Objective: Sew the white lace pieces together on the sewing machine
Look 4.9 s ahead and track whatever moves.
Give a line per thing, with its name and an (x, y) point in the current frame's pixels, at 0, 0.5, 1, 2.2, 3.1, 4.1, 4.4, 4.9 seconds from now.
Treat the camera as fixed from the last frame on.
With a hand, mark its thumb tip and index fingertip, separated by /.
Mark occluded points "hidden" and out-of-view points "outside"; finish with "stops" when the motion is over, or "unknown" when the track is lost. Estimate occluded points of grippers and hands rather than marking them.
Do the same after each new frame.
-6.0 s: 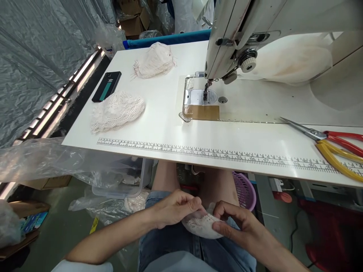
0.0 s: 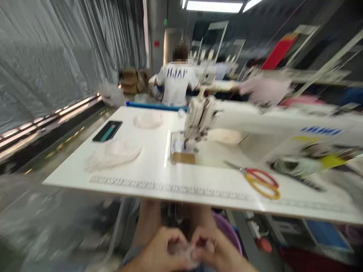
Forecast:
white lace piece with mesh lining: (186, 253) (189, 258) (189, 260) (187, 265) (188, 264) (188, 263) (192, 258) (176, 240)
left hand: (197, 271)/(192, 256) (190, 265)/(189, 260) (189, 261)/(190, 257) (183, 260)/(186, 260) (189, 254)/(188, 260) (170, 258)/(176, 259) (170, 271)/(176, 262) (146, 249)/(156, 242)
right hand: (189, 241)/(186, 233) (190, 250)/(192, 255) (190, 248)/(194, 255) (187, 249)/(194, 260) (187, 251)/(191, 263) (194, 234)/(197, 248) (196, 232)/(198, 246) unknown

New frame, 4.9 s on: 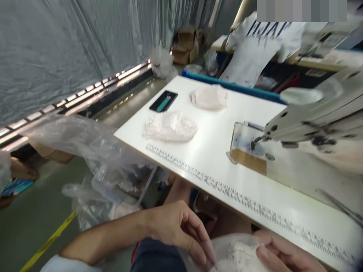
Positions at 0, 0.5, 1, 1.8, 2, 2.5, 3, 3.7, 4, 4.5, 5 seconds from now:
white lace piece with mesh lining: (235, 255) (206, 115) (211, 96) stops
white lace piece: (170, 127) (170, 127) (170, 127) (178, 129) (177, 129) (175, 114) (236, 170) (239, 165) (244, 167) (251, 191) (250, 237)
white lace piece: hidden hidden hidden hidden (189, 129) (244, 129) (303, 212) (277, 197) (298, 199) (273, 203) (274, 254)
left hand: (210, 253)/(216, 248) (193, 102)/(193, 97) (198, 96)/(202, 87) (187, 120)/(189, 123) (187, 119)/(189, 121) (176, 90)/(178, 95) (248, 181)/(250, 180) (251, 189)/(262, 187) (254, 197)/(260, 186) (268, 189)/(265, 190) (258, 252)/(279, 245)

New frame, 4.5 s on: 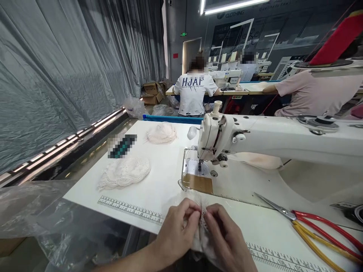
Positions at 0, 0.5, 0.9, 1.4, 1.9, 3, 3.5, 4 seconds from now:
white lace piece: (192, 219) outside outside outside outside outside outside outside
white lace piece: (205, 227) outside outside outside outside outside outside outside
left hand: (200, 213)/(202, 214) outside outside outside outside outside outside outside
right hand: (207, 213)/(207, 224) outside/(202, 257) outside outside outside outside outside outside

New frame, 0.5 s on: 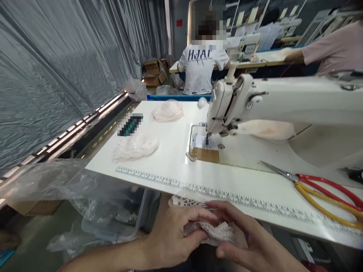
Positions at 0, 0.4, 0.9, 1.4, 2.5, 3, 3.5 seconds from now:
white lace piece: (201, 223) (202, 247) (201, 251) (201, 256) (200, 262) (194, 261) (199, 260)
white lace piece: (214, 230) (208, 249) (204, 253) (203, 257) (202, 263) (197, 263) (202, 262)
left hand: (203, 233)/(216, 219) (198, 253)/(200, 236) (199, 257)/(200, 254) (201, 257)/(200, 262) (204, 269)/(200, 268) outside/(202, 270) (206, 266)/(201, 268)
right hand: (216, 239)/(211, 207) (212, 252)/(206, 239) (207, 250)/(209, 259) (205, 248)/(208, 260) (204, 257)/(206, 256) (201, 265)/(199, 259) (203, 265)/(203, 263)

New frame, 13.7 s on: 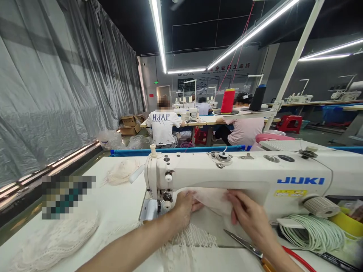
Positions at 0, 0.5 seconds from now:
sheer pale mesh fabric piece: (211, 201) outside
left hand: (199, 188)/(201, 190) outside

